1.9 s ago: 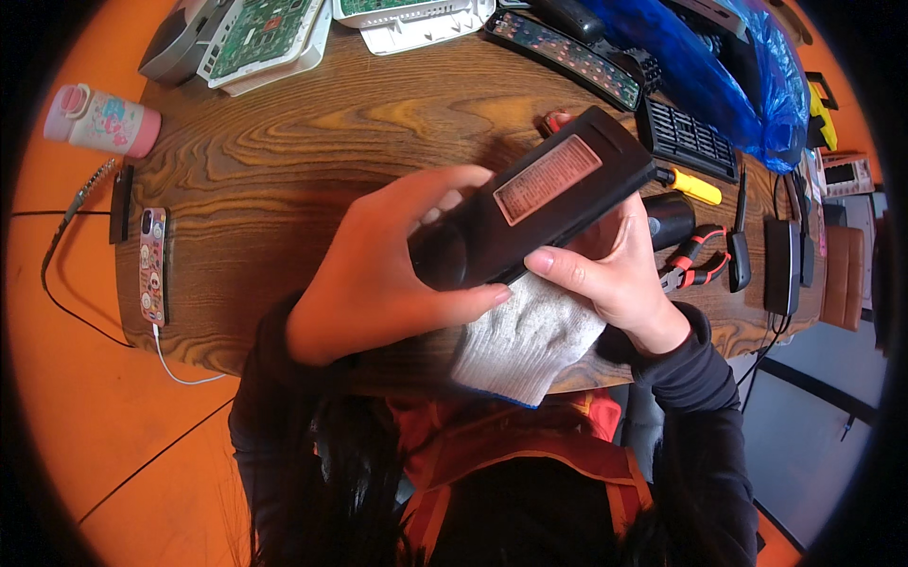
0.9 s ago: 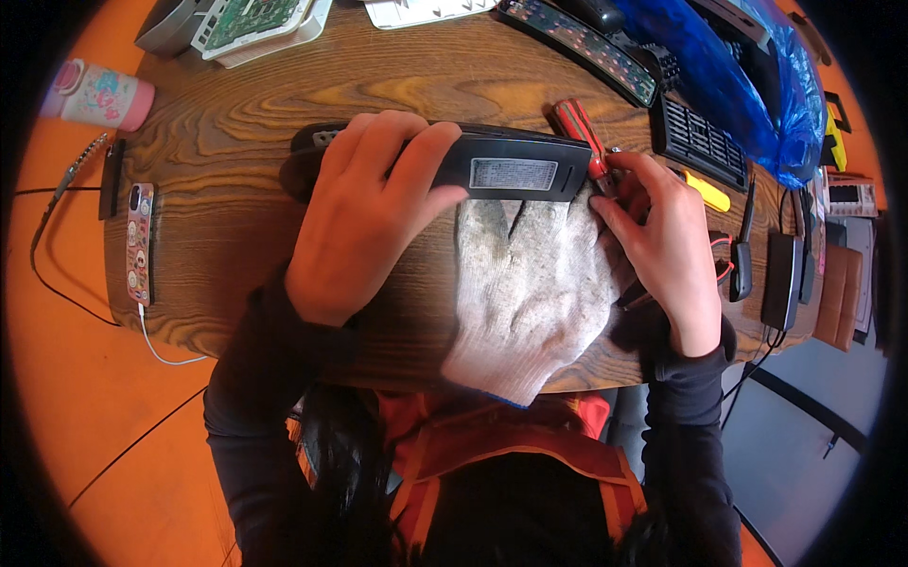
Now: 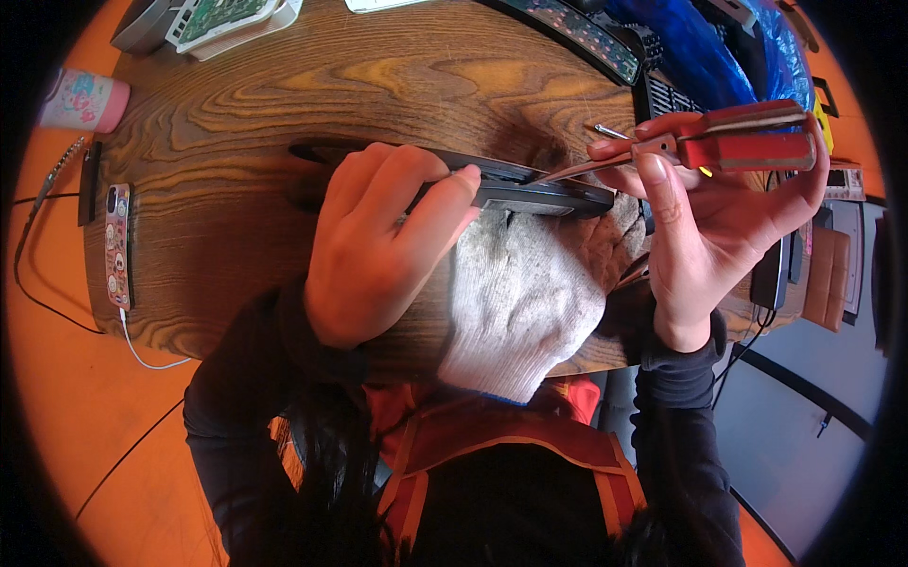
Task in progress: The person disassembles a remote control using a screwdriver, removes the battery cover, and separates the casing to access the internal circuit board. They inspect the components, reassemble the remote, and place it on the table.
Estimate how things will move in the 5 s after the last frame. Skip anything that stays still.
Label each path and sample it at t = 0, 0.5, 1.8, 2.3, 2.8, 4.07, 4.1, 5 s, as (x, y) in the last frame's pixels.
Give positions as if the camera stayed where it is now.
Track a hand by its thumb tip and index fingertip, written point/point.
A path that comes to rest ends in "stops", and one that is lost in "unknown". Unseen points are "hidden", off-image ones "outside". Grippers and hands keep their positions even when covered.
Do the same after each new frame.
black remote back casing with green circuit board: (475, 196) (484, 198) (476, 232) (472, 225) (493, 269) (508, 218) (510, 218) (487, 214)
black remote front casing with gray keypad: (454, 160) (460, 156) (434, 136) stops
red-handled screwdriver: (688, 146) (598, 149) (642, 148) (599, 148) stops
left hand: (456, 209)/(467, 179) (457, 206)/(467, 181) (462, 282)/(453, 240) (459, 268)/(434, 232) (505, 225)/(549, 272) (432, 145)/(535, 205) (433, 149)/(537, 212) (487, 219)/(514, 201)
right hand: (661, 150)/(804, 117) (537, 179)/(654, 74) (625, 165)/(653, 92) (630, 167)/(623, 111) (564, 193)/(557, 110) (503, 271)/(618, 113) (503, 273)/(618, 115) (511, 227)/(587, 87)

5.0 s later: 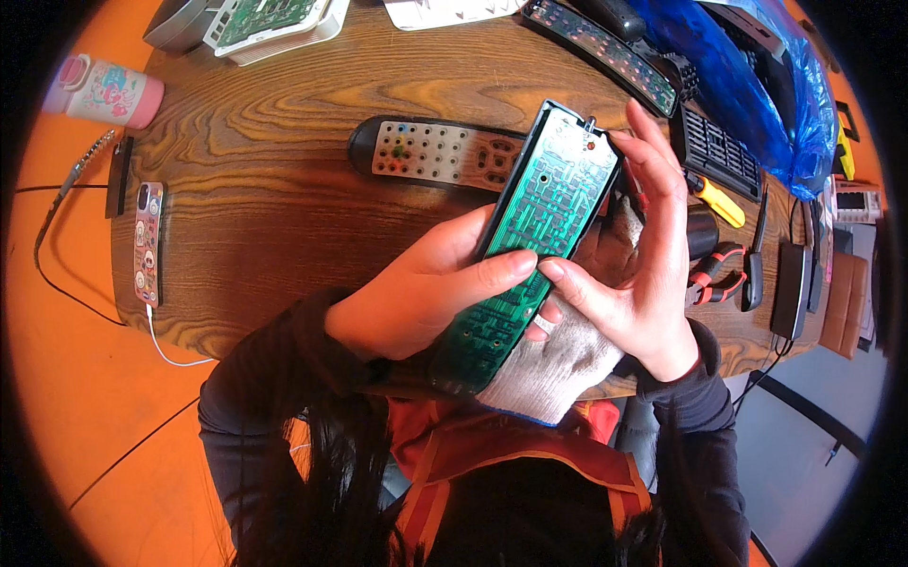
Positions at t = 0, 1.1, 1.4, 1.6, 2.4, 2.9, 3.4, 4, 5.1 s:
black remote back casing with green circuit board: (531, 244) (477, 221) (473, 197) (476, 200) (347, 145) (320, 133) (396, 130) (404, 157) (404, 157)
black remote front casing with gray keypad: (471, 157) (471, 157) (471, 157) (471, 157) (481, 157) (627, 67) (447, 269) (466, 378) (495, 292)
left hand: (532, 250)/(555, 230) (491, 177)/(520, 161) (478, 160)/(516, 148) (456, 138)/(528, 153) (278, 72)/(373, 58) (276, 61)/(342, 65) (406, 150)/(379, 85) (389, 170)/(508, 217) (511, 253)/(546, 251)
right hand: (553, 257)/(632, 125) (623, 183)/(628, 121) (537, 275)/(553, 196) (527, 289)/(553, 184) (589, 220)/(593, 149) (687, 184)/(741, 119) (582, 336)/(637, 223) (579, 388)/(604, 313) (591, 222)/(577, 165)

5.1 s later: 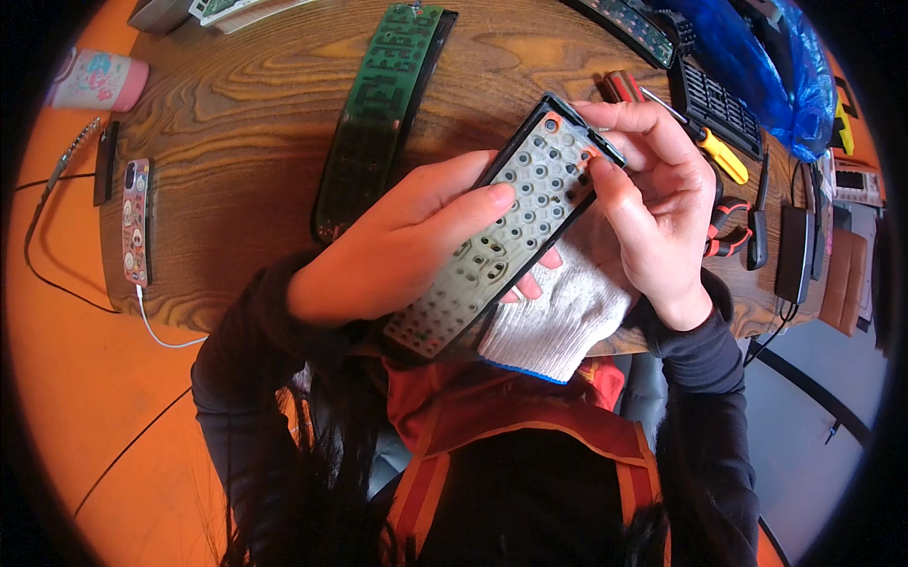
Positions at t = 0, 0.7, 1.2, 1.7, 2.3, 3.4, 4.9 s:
black remote front casing with gray keypad: (497, 241) (491, 198) (489, 198) (488, 226) (500, 245) (489, 261) (511, 244)
left hand: (512, 192)/(549, 194) (458, 142)/(516, 91) (463, 130)/(515, 101) (495, 162)/(522, 177) (506, 193)/(524, 212) (502, 198)/(475, 227) (508, 201)/(489, 240)
right hand: (596, 160)/(578, 101) (572, 237)/(552, 142) (529, 251)/(512, 142) (536, 221)/(525, 134) (549, 194)/(550, 79) (531, 211)/(509, 116) (539, 179)/(564, 85)

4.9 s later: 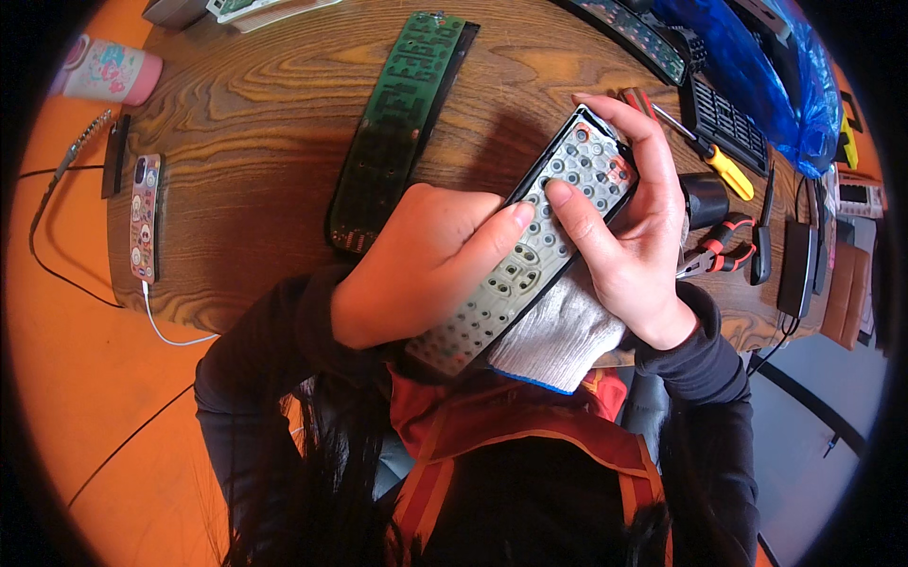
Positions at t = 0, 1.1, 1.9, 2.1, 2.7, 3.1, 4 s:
black remote front casing with gray keypad: (522, 255) (545, 193) (555, 161) (547, 154) (554, 139) (541, 124) (534, 109)
left hand: (523, 214)/(502, 251) (526, 188)/(494, 226) (526, 210)/(500, 217) (524, 197)/(503, 205) (508, 217)/(520, 179) (505, 224)/(527, 159) (513, 232)/(538, 150)
right hand: (553, 193)/(581, 102) (586, 178)/(643, 49) (570, 195)/(671, 57) (543, 203)/(642, 66) (552, 206)/(653, 51) (543, 208)/(623, 47) (545, 229)/(595, 53)

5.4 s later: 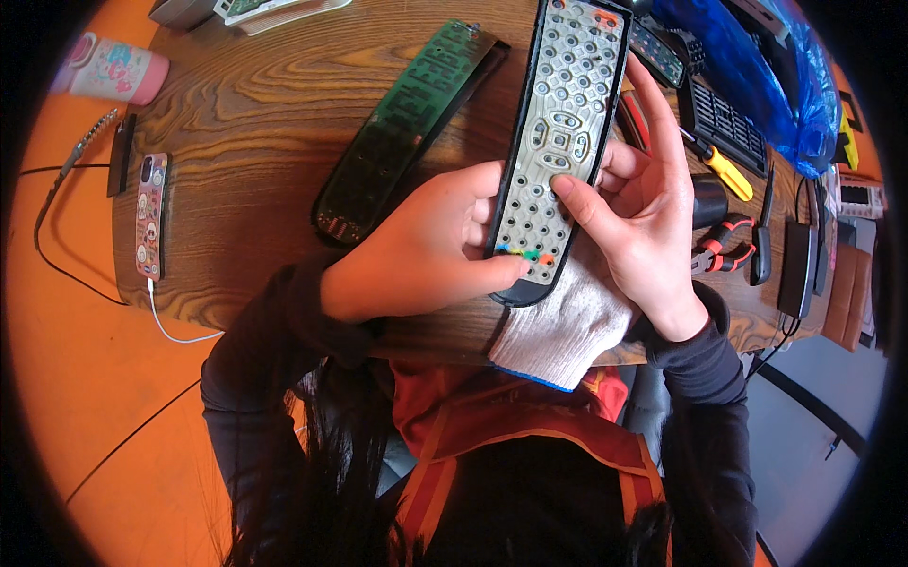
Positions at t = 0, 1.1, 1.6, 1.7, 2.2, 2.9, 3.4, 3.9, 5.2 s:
black remote back casing with green circuit board: (400, 125) (400, 125) (400, 125) (400, 125) (400, 125) (400, 125) (400, 125) hidden (543, 284)
black remote front casing with gray keypad: (558, 152) (577, 209) (550, 239) (549, 239) (547, 246) (552, 241) (547, 235) (502, 177) (584, 222)
left hand: (524, 264)/(553, 194) (524, 286)/(550, 257) (519, 230)/(516, 205) (514, 229)/(509, 208) (514, 238)/(500, 227) (514, 234)/(510, 227) (530, 227)/(509, 219) (455, 124)/(467, 111) (516, 370)/(477, 298)
right hand: (561, 184)/(622, 67) (580, 166)/(651, 77) (535, 224)/(590, 81) (539, 221)/(584, 83) (551, 221)/(591, 101) (544, 221)/(604, 97) (555, 220)/(602, 90) (572, 283)/(526, 186) (589, 309)/(655, 155)

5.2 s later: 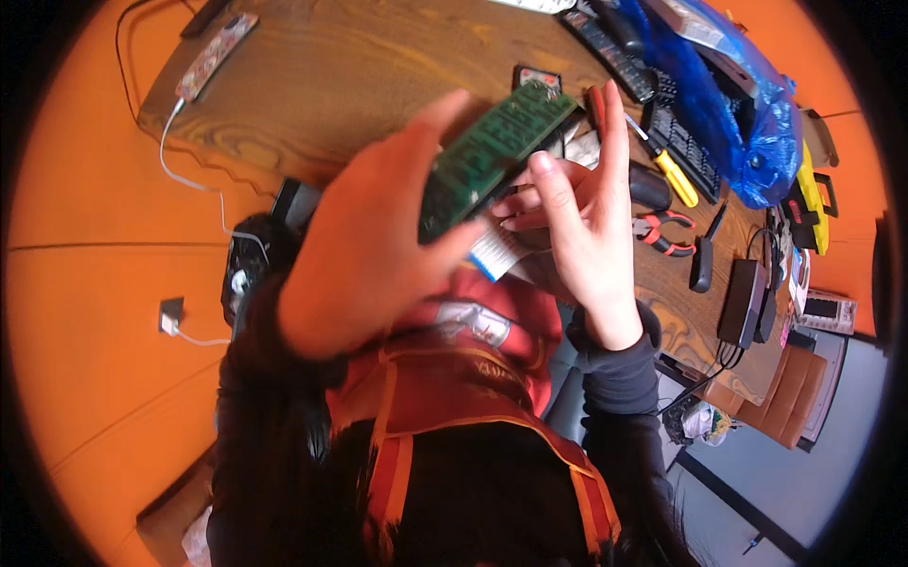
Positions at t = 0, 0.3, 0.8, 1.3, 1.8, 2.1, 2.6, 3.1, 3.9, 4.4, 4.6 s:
black remote back casing with green circuit board: (497, 153) (481, 256) (438, 268) (437, 234) (434, 245) (433, 250) (415, 243) (394, 109) (478, 72) (479, 76) (482, 82)
black remote front casing with gray keypad: (538, 78) (538, 78) (538, 78) (538, 78) (538, 78) (538, 78) (538, 78) (534, 149) (570, 26) (582, 31) (567, 18)
left hand: (455, 220)/(452, 102) (452, 292)/(411, 192) (403, 199)/(451, 175) (395, 192)/(438, 156) (415, 208)/(434, 170) (415, 213)/(436, 176) (401, 213)/(406, 172) (393, 71)/(405, 52) (485, 33)/(509, 41) (491, 44)/(509, 56) (476, 33)/(515, 61)
right hand: (528, 172)/(599, 103) (498, 226)/(561, 126) (491, 304)/(536, 199) (462, 333)/(486, 250) (471, 358)/(495, 256) (452, 366)/(506, 261) (503, 311)/(521, 254) (527, 203)/(574, 159) (634, 89)/(592, 76) (644, 107)/(587, 90) (626, 89)/(599, 93)

